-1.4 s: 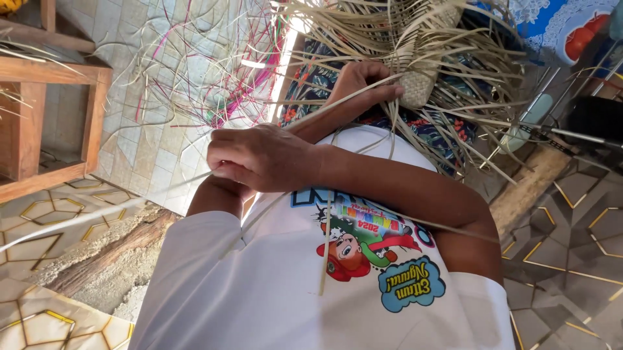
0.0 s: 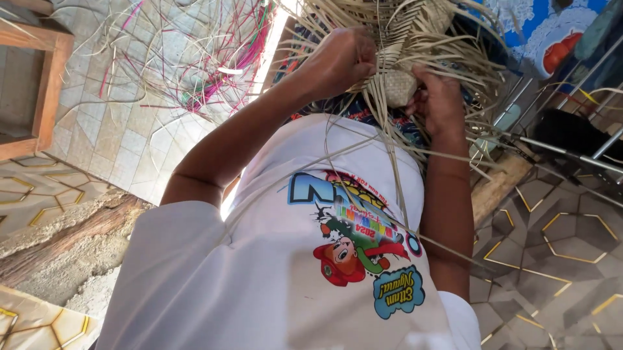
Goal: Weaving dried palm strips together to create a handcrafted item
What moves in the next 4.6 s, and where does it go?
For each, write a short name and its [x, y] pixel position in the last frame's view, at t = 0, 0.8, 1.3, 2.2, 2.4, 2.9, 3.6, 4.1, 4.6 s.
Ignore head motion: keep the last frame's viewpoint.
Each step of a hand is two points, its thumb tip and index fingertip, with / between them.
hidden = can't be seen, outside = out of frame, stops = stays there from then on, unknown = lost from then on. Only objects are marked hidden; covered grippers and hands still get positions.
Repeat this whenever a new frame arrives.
woven palm piece with loose strips: [405, 53] [395, 52] [397, 39] [395, 52] [400, 44] [390, 40] [400, 46] [402, 43] [391, 44]
left hand: [373, 69]/[370, 76] [366, 73]/[359, 84] [381, 85]/[366, 97] [376, 86]/[373, 91] [380, 86]/[374, 92] [374, 81]/[367, 87] [380, 78]/[365, 90] [380, 80]/[370, 91] [381, 84]/[378, 89]
right hand: [414, 68]/[413, 72] [419, 95]/[417, 98] [380, 67]/[385, 64] [383, 104]/[384, 114] [391, 66]/[385, 77] [384, 56]/[386, 46] [363, 115]/[370, 119] [392, 96]/[399, 99] [386, 20]/[401, 35]

